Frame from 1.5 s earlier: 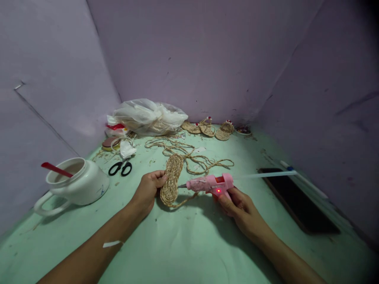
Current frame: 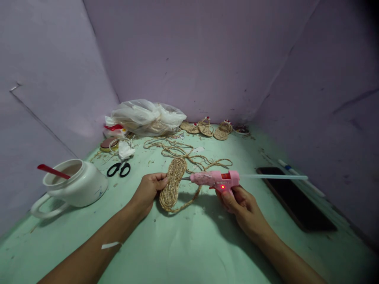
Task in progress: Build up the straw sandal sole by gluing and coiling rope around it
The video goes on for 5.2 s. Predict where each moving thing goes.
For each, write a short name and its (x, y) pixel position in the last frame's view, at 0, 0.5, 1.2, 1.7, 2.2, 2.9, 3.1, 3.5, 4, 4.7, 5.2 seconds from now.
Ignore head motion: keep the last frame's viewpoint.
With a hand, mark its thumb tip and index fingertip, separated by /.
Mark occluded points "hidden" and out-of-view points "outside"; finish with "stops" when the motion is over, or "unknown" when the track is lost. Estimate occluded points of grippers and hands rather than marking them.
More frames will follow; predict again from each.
coiled straw sandal sole: (172, 184) (172, 184) (172, 184) (173, 184) (173, 184) (173, 186) (173, 186) (172, 189) (171, 195) (175, 197) (174, 195)
pink hot glue gun: (217, 180) (217, 181) (220, 180) (219, 180) (220, 179) (223, 177) (223, 178) (230, 169) (229, 148) (230, 154) (230, 154)
loose straw rope: (187, 155) (187, 155) (187, 155) (187, 155) (187, 155) (187, 155) (187, 155) (187, 155) (187, 155) (182, 165) (179, 165)
left hand: (175, 180)/(174, 181) (175, 180)/(174, 181) (175, 180)/(174, 180) (176, 181)/(174, 181) (177, 181)/(174, 182) (176, 181)/(175, 181) (176, 182)/(174, 182) (176, 184)/(175, 184) (174, 188)/(171, 188) (170, 192)/(175, 190) (166, 207)/(171, 204)
right hand: (221, 190)/(219, 196) (220, 191)/(218, 194) (223, 190)/(218, 195) (222, 190)/(217, 195) (224, 189)/(219, 194) (226, 186)/(224, 192) (226, 186)/(224, 192) (232, 174)/(228, 183) (229, 153)/(233, 155) (192, 207)/(193, 210) (186, 211)/(190, 212)

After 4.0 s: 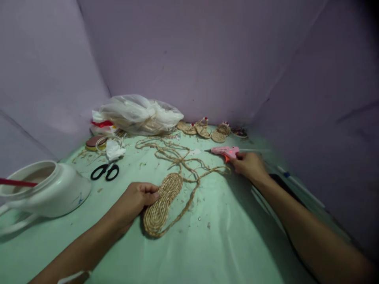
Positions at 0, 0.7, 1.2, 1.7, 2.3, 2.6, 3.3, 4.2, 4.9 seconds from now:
loose straw rope: (182, 161) (177, 170) (174, 171) (170, 167) stops
left hand: (167, 197)/(164, 196) (163, 200)/(169, 197) (157, 219)/(162, 214) (153, 221)/(153, 225) (152, 223)/(152, 225) (156, 222)/(153, 226) (157, 236)/(160, 219) (158, 225)/(167, 206) (161, 220)/(166, 204)
right hand: (228, 157)/(232, 160) (186, 218)/(187, 222) (180, 224)/(183, 223) (176, 225)/(174, 228) (171, 224)/(176, 229) (174, 219)/(177, 222) (177, 217)/(178, 221) (175, 212)/(177, 217) (184, 212)/(183, 224)

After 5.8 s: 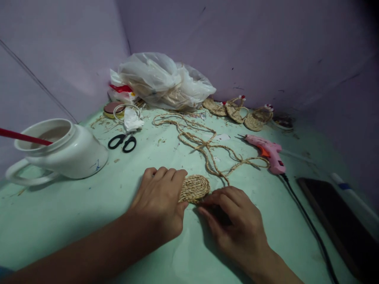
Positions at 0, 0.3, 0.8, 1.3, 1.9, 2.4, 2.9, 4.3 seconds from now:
coiled straw sandal sole: (188, 189) (190, 189) (188, 189) (181, 195) (175, 194) (171, 195) (179, 193) (177, 193)
left hand: (182, 200)/(185, 185) (182, 199)/(186, 182) (182, 200)/(188, 184) (175, 208)/(183, 193) (157, 198)/(165, 186) (161, 207)/(171, 192) (174, 202)/(182, 194) (162, 211)/(173, 195)
right hand: (203, 206)/(205, 206) (209, 204)/(209, 205) (205, 200)/(199, 186) (193, 209)/(189, 203) (189, 206)/(188, 198) (184, 203)/(182, 202) (188, 205)/(180, 203) (194, 207)/(187, 194)

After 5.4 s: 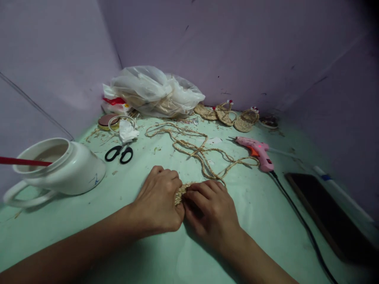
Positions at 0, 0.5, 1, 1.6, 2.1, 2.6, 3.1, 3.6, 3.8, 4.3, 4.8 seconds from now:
coiled straw sandal sole: (181, 193) (181, 192) (180, 195) (180, 196) (191, 196) (191, 194) (191, 194) (190, 192) stops
right hand: (188, 203)/(183, 199) (188, 201)/(187, 198) (188, 202)/(184, 197) (187, 203)/(184, 197) (227, 202)/(220, 196) (209, 209)/(208, 212) (209, 206)/(212, 212) (212, 206)/(205, 208) (204, 208)/(208, 213) (202, 201)/(201, 177) (206, 202)/(202, 177)

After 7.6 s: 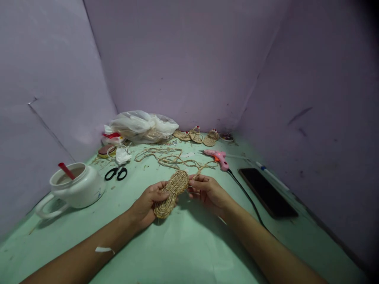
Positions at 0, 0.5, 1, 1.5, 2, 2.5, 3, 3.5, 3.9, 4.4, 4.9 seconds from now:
coiled straw sandal sole: (171, 194) (165, 187) (162, 187) (160, 186) (161, 186) (161, 186) (162, 186) (161, 186) (162, 187) stops
pink hot glue gun: (217, 157) (219, 157) (224, 143) (212, 164) (210, 167) (209, 166) (209, 166) (208, 169) (209, 171) (217, 167) (215, 169)
loose straw rope: (175, 161) (168, 156) stops
right hand: (188, 182)/(189, 179) (220, 156)/(223, 163) (215, 155)/(215, 152) (213, 175)/(206, 178) (212, 174)/(205, 183) (213, 174)/(207, 184) (213, 174)/(207, 184) (212, 177)/(210, 187) (214, 179)/(212, 189) (222, 174)/(220, 185) (219, 176)/(217, 187)

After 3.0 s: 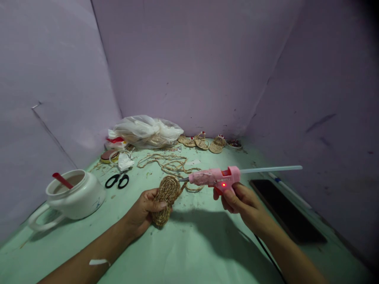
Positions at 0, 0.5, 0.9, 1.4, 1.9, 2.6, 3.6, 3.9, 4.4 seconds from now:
coiled straw sandal sole: (165, 200) (164, 200) (165, 201) (167, 204) (167, 202) (169, 201) (171, 202) stops
pink hot glue gun: (218, 178) (217, 181) (218, 184) (228, 179) (225, 182) (225, 182) (226, 184) (226, 184) (222, 185)
left hand: (169, 207)/(171, 198) (168, 206)/(170, 196) (169, 208)/(171, 199) (170, 209)/(172, 203) (169, 211)/(172, 204) (170, 212)/(172, 205) (171, 213)/(176, 209) (173, 214)/(173, 213) (173, 214)/(172, 213)
right hand: (224, 190)/(217, 200) (223, 192)/(219, 202) (226, 194)/(223, 205) (235, 190)/(231, 201) (232, 192)/(228, 202) (231, 193)/(228, 203) (233, 195)/(237, 205) (232, 195)/(238, 207) (229, 196)/(231, 209)

